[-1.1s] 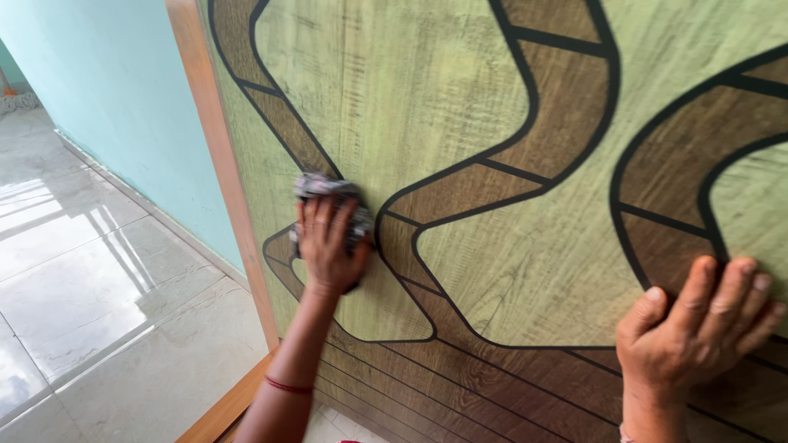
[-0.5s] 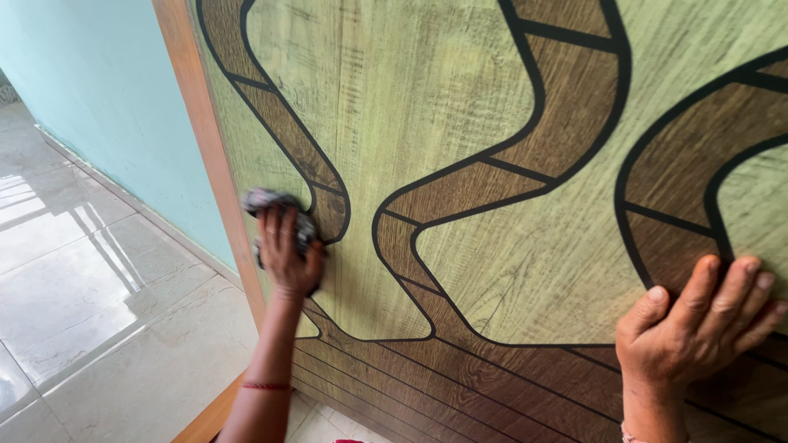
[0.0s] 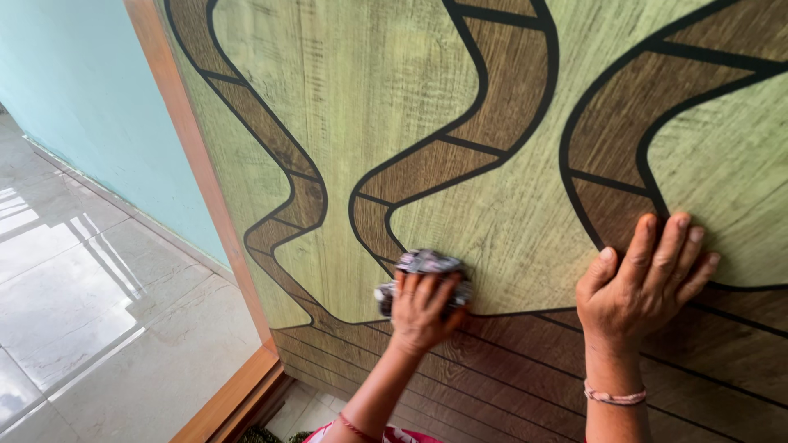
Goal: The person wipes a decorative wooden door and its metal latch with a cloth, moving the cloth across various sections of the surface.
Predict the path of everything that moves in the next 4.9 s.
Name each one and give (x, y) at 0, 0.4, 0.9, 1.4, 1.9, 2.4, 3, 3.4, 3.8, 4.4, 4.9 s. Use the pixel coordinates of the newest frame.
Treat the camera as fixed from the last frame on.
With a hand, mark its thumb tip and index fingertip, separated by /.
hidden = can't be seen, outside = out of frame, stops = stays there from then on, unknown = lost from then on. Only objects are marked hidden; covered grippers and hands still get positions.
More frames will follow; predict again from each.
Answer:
patterned grey cloth: (425, 278) (469, 312) (340, 272) (263, 251) (377, 276) (520, 337) (377, 312) (308, 288) (254, 274) (331, 237) (490, 268)
left hand: (463, 305)/(454, 273) (499, 339)/(508, 310) (372, 294)/(363, 270) (291, 260)/(273, 241) (413, 298)/(402, 269) (554, 364)/(568, 342) (396, 338)/(405, 316) (337, 306)/(328, 285) (276, 276)/(255, 257) (361, 261)/(353, 230) (534, 304)/(540, 262)
right hand: (612, 248)/(650, 212) (612, 249)/(654, 213) (608, 245)/(648, 209) (603, 247)/(639, 215) (605, 247)/(642, 212) (610, 247)/(647, 213) (616, 251)/(652, 215) (612, 248)/(653, 216) (606, 251)/(646, 218) (615, 251)/(654, 218) (627, 254)/(660, 220)

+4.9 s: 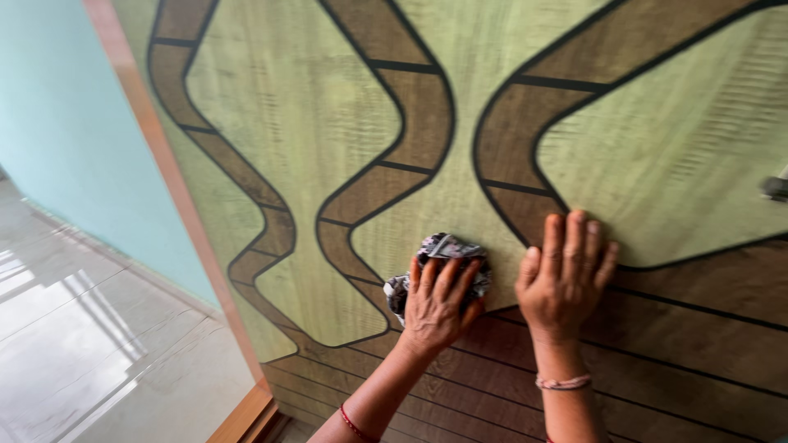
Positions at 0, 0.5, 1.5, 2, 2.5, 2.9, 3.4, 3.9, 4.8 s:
patterned grey cloth: (437, 273) (467, 249) (218, 147) (209, 157) (404, 164) (533, 160) (414, 192) (232, 202) (394, 251)
left hand: (481, 301)/(477, 262) (511, 281)/(509, 235) (243, 145)/(211, 103) (232, 147)/(200, 110) (453, 179)/(423, 125) (590, 185)/(579, 126) (460, 212)/(442, 166) (252, 198)/(222, 169) (427, 267)/(409, 232)
right hand: (538, 244)/(559, 212) (523, 259)/(548, 227) (532, 258)/(569, 230) (529, 260)/(568, 230) (534, 260)/(570, 231) (535, 260)/(570, 232) (535, 261)/(574, 230) (529, 260)/(569, 232) (523, 267)/(562, 239)

